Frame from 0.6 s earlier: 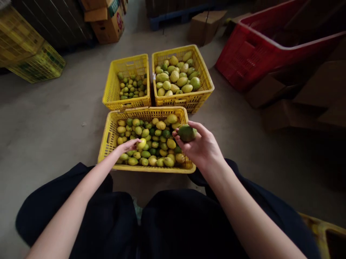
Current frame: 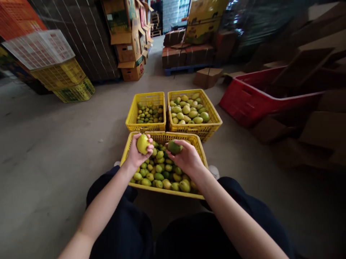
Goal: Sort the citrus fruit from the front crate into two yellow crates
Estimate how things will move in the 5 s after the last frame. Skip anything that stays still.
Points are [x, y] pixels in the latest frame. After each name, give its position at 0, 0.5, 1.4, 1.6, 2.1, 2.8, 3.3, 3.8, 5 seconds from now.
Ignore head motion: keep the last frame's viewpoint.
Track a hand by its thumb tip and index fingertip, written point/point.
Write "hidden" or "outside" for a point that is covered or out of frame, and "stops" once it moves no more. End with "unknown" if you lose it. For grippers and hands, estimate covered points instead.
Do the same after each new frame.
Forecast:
dark green citrus fruit: [175, 147] [167, 146] [165, 150] [165, 151] [169, 150] [165, 144] [162, 146] hidden [146, 140]
bright yellow citrus fruit: [143, 144] [134, 145] [141, 147] [141, 147] [143, 148] [147, 144] [144, 144] [154, 148] [168, 145]
left hand: [143, 135]/[147, 138] [130, 136]/[135, 136] [136, 137]/[144, 139] [137, 137]/[145, 139] [140, 138]/[148, 140] [142, 139]/[152, 137] [141, 141]/[150, 137] [146, 141]/[153, 137] [141, 136]/[147, 133]
right hand: [174, 142]/[175, 142] [166, 133]/[164, 139] [166, 139]/[159, 143] [167, 141]/[161, 144] [168, 141]/[165, 144] [166, 139]/[162, 139] [161, 139]/[160, 140] unknown

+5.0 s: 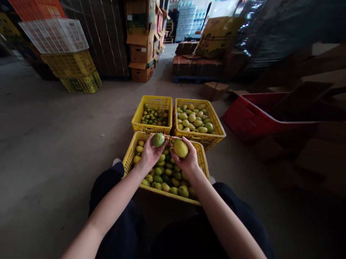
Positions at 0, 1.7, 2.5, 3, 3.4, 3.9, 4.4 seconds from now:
dark green citrus fruit: [158, 140] [170, 207] hidden hidden hidden hidden hidden
bright yellow citrus fruit: [181, 148] [207, 143] [166, 172] hidden hidden hidden hidden
left hand: [153, 135]/[159, 133] [180, 204]/[178, 197] [148, 145]/[149, 147] [149, 147]/[149, 151] [150, 154]/[148, 158] [149, 174]/[145, 169] [149, 161]/[146, 163]
right hand: [181, 138]/[175, 138] [210, 137]/[210, 131] [165, 164]/[165, 165] unknown

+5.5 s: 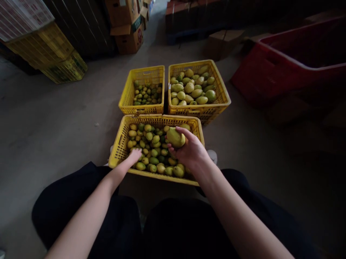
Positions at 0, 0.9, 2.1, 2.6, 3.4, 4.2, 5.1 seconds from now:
large yellow-green citrus fruit: [175, 137] [162, 134] hidden [157, 135] [165, 138] [164, 138] [159, 135]
small light green citrus fruit: hidden [147, 131] [132, 136] [129, 140] [144, 142] [149, 165] [136, 134]
left hand: [149, 149]/[144, 150] [151, 140]/[144, 126] [130, 125]/[137, 128] [130, 128]/[134, 134] [142, 138]/[148, 136] [155, 152]/[158, 160] [129, 128]/[140, 127]
right hand: [175, 128]/[172, 130] [162, 128]/[164, 126] unknown

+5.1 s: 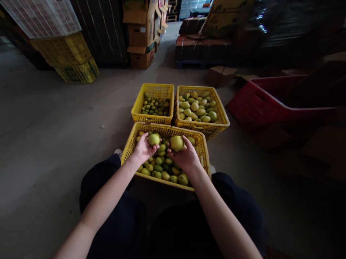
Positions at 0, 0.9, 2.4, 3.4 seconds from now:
large yellow-green citrus fruit: [177, 143] [182, 136] [187, 145] [195, 119]
small light green citrus fruit: [154, 140] [163, 132] [161, 100] hidden
left hand: [149, 134]/[159, 134] [168, 138]/[158, 125] [144, 115]/[146, 116] [150, 135]/[150, 136]
right hand: [180, 137]/[174, 139] [175, 140]/[184, 132] [189, 134]/[182, 139] [199, 134]/[195, 136]

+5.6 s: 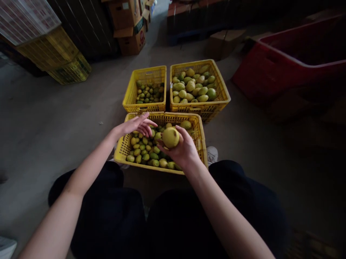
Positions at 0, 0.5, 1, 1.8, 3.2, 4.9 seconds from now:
large pale yellow citrus fruit: [170, 137] [190, 140] [183, 137] [165, 135] [168, 128] [172, 135]
green and yellow streaked citrus fruit: hidden hidden hidden [151, 132] [142, 138] [145, 136]
right hand: [176, 128]/[172, 130] [193, 129]/[190, 132] [185, 126]/[186, 128] [165, 124]/[163, 130] [173, 116]/[165, 123] [171, 127]/[166, 125]

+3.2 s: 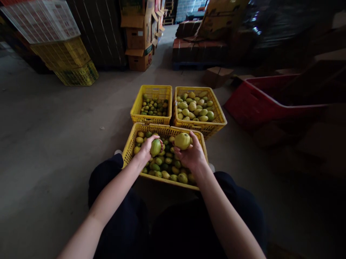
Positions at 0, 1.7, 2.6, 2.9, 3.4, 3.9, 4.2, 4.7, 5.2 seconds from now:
large pale yellow citrus fruit: [183, 141] [184, 148] [185, 145] [180, 147] [176, 144] [173, 140] [173, 140] [184, 129] [178, 129]
green and yellow streaked citrus fruit: [156, 147] [158, 146] [155, 141] [155, 141] [158, 141] [157, 138] [157, 139] [163, 132] [158, 128]
left hand: [159, 137]/[160, 141] [158, 137]/[161, 137] [156, 130]/[157, 132] [151, 131]/[155, 129] [151, 132]/[157, 127] [150, 133]/[156, 129] [152, 135]/[158, 130] [164, 134]/[156, 125] [152, 125]/[157, 121]
right hand: [188, 131]/[181, 137] [184, 141]/[180, 138] [187, 133]/[181, 134] [188, 135]/[182, 134] [183, 134]/[180, 130] [177, 136]/[174, 132] [178, 138]/[176, 134] [177, 135]/[187, 123] [184, 131]/[184, 124]

